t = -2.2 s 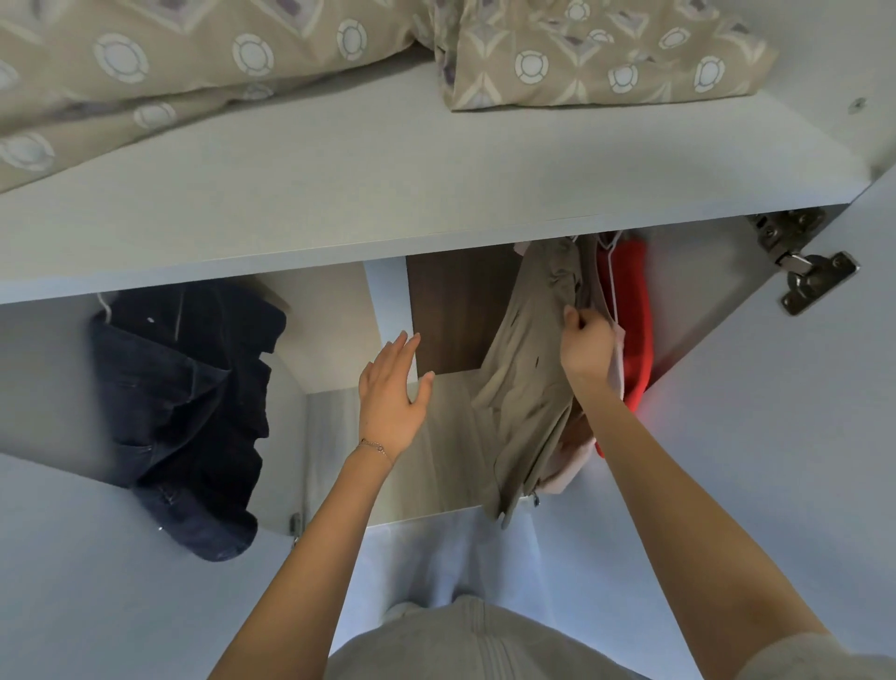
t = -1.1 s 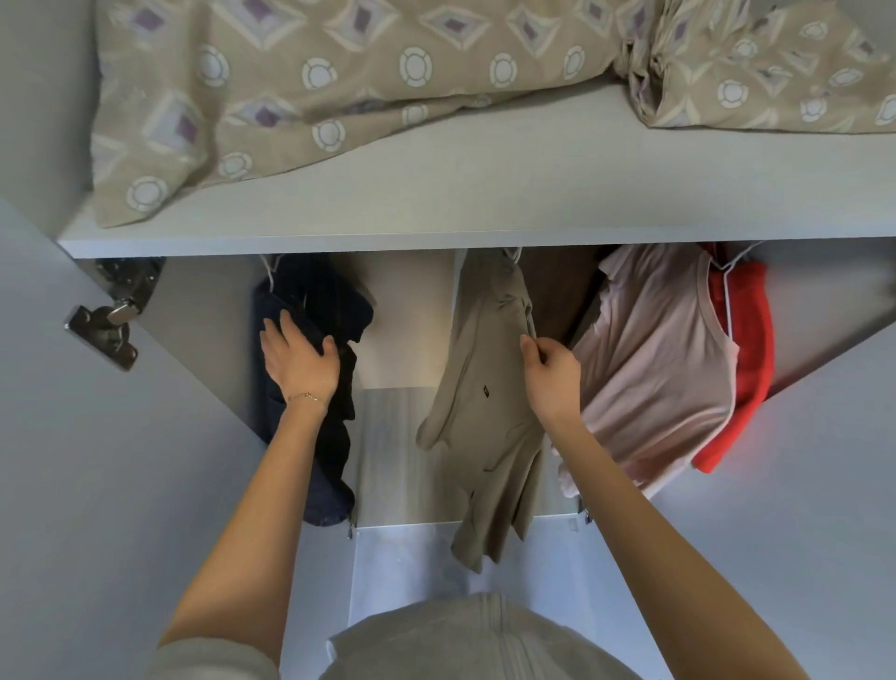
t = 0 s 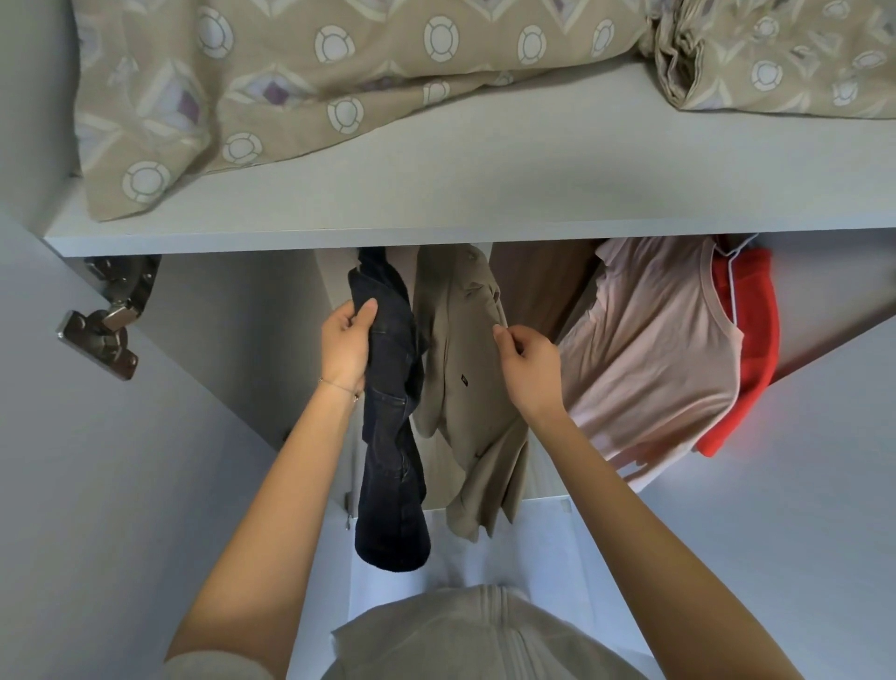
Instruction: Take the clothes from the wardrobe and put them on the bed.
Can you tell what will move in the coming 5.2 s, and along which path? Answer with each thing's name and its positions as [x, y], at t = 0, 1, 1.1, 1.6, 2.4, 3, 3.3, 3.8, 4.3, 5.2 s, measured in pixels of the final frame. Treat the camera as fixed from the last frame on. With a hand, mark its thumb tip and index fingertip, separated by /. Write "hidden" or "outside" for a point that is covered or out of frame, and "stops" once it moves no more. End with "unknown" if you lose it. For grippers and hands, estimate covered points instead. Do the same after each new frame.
black denim pleated skirt: [391, 407] [542, 479] [558, 486] [612, 539] [720, 651] outside outside hidden hidden hidden
khaki pleated garment: [472, 386] [555, 383] [562, 391] [619, 443] [775, 613] outside outside outside outside outside
left hand: [372, 305]/[383, 302] [584, 373]/[561, 399] [603, 394]/[576, 413] [679, 463]/[652, 478] [790, 572]/[828, 514] outside outside unknown
right hand: [501, 329]/[510, 364] [583, 422]/[578, 437] [595, 438]/[599, 458] [676, 512]/[675, 525] outside outside outside unknown

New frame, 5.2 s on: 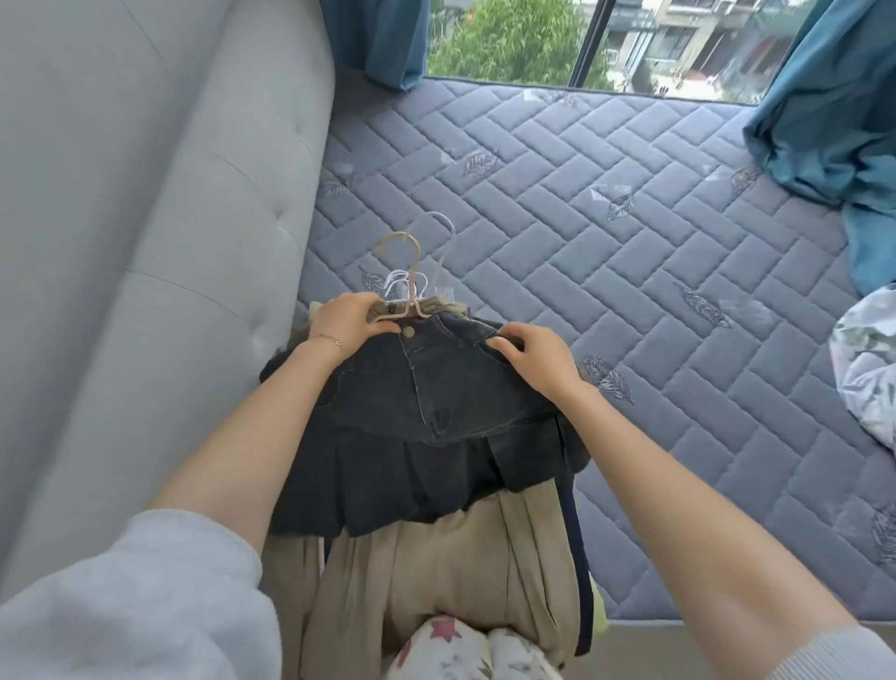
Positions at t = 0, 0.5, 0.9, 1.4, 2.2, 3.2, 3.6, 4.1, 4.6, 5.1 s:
black denim pleated skirt: [427, 421] [424, 414] [425, 441] stops
left hand: [402, 327]/[378, 322] [380, 345]/[370, 315] [295, 396]/[266, 352] unknown
right hand: [492, 336]/[493, 343] [469, 329]/[472, 320] [374, 385]/[376, 340] outside unknown

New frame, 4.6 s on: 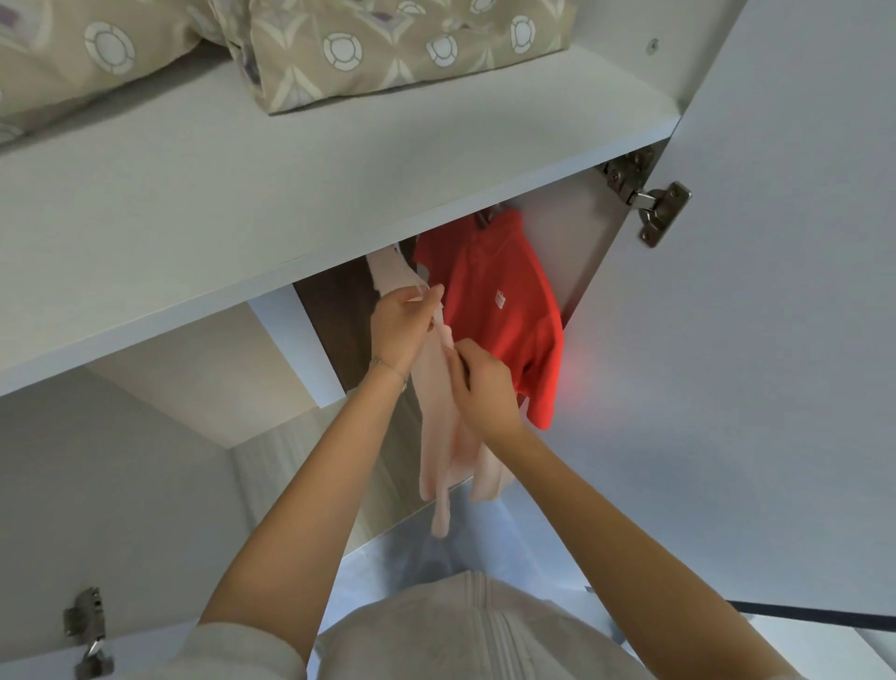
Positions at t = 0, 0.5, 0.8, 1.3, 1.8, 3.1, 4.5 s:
pale pink T-shirt: [437, 386] [408, 397] [396, 411] [381, 422] [387, 413] outside hidden
red polo shirt: [497, 308] [497, 308] [477, 316] [473, 314] [470, 335] outside hidden
left hand: [439, 288]/[439, 310] [382, 315]/[389, 317] [365, 326]/[375, 331] [351, 335]/[366, 340] [346, 328]/[363, 332] outside unknown
right hand: [453, 351]/[454, 373] [484, 304]/[487, 293] [500, 286]/[521, 253] [506, 252]/[508, 266] [493, 293]/[496, 316] outside unknown

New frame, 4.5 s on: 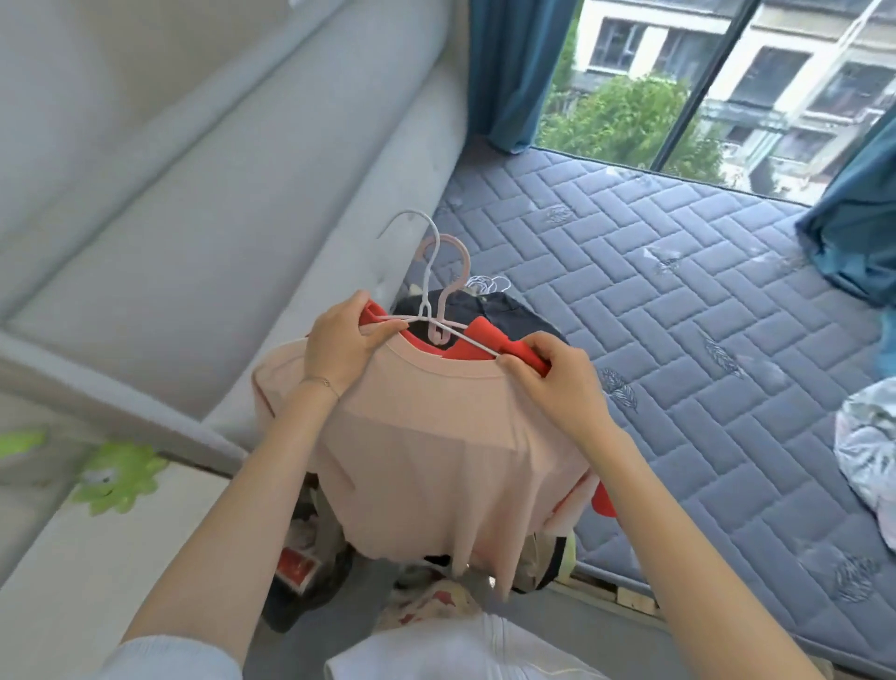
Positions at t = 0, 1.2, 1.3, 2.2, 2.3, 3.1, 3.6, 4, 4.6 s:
pale pink T-shirt: [434, 456] [456, 393] [455, 395] [447, 399] [442, 401] [555, 532] [791, 647] [862, 603] outside
red polo shirt: [483, 341] [503, 312] [500, 315] [463, 402] stops
left hand: [411, 317]/[377, 322] [446, 297]/[439, 289] [438, 301]/[434, 292] [412, 301]/[412, 302] [412, 306]/[410, 305] [542, 413]/[529, 412] [789, 518]/[753, 509] [863, 486]/[836, 486] outside
right hand: [504, 351]/[514, 355] [505, 310]/[513, 315] [504, 314]/[512, 315] [505, 321]/[514, 330] [510, 326]/[519, 338] [691, 490]/[696, 509] outside outside outside

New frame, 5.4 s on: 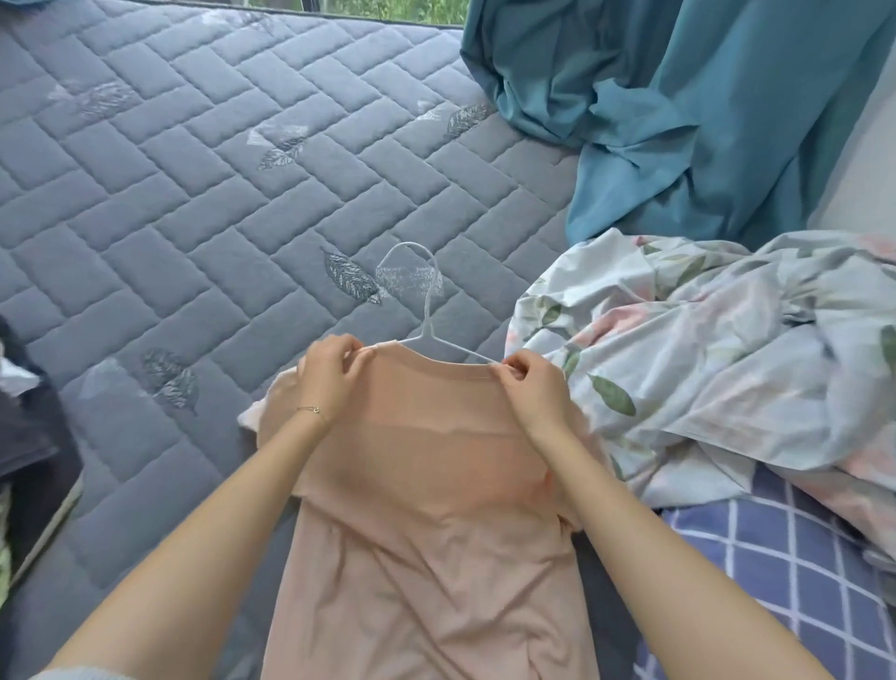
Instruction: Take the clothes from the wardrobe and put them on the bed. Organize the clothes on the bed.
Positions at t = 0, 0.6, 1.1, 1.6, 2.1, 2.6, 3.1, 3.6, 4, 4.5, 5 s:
left hand: [365, 352]/[359, 361] [348, 370]/[352, 345] [6, 676]/[10, 545] unknown
right hand: [495, 363]/[500, 372] [453, 388]/[459, 353] [268, 561]/[268, 438] unknown

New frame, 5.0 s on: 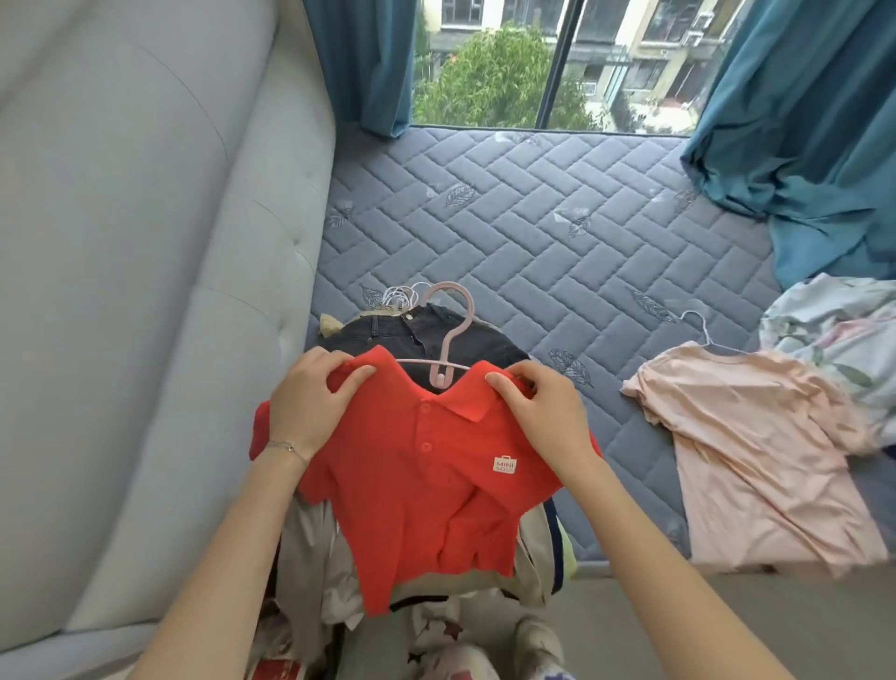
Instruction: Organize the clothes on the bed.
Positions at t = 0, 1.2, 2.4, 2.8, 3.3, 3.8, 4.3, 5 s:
red polo shirt: [427, 470] [887, 599] [865, 438] [750, 439] [766, 436] [799, 452] stops
left hand: [372, 369]/[360, 369] outside/[866, 498] [836, 345]/[804, 359] [701, 354]/[685, 359] [728, 366]/[714, 347] outside/[853, 397] outside/[876, 659] outside
right hand: [496, 373]/[500, 383] outside outside [756, 351]/[751, 351] [765, 362]/[762, 343] outside outside [704, 644]/[663, 575]

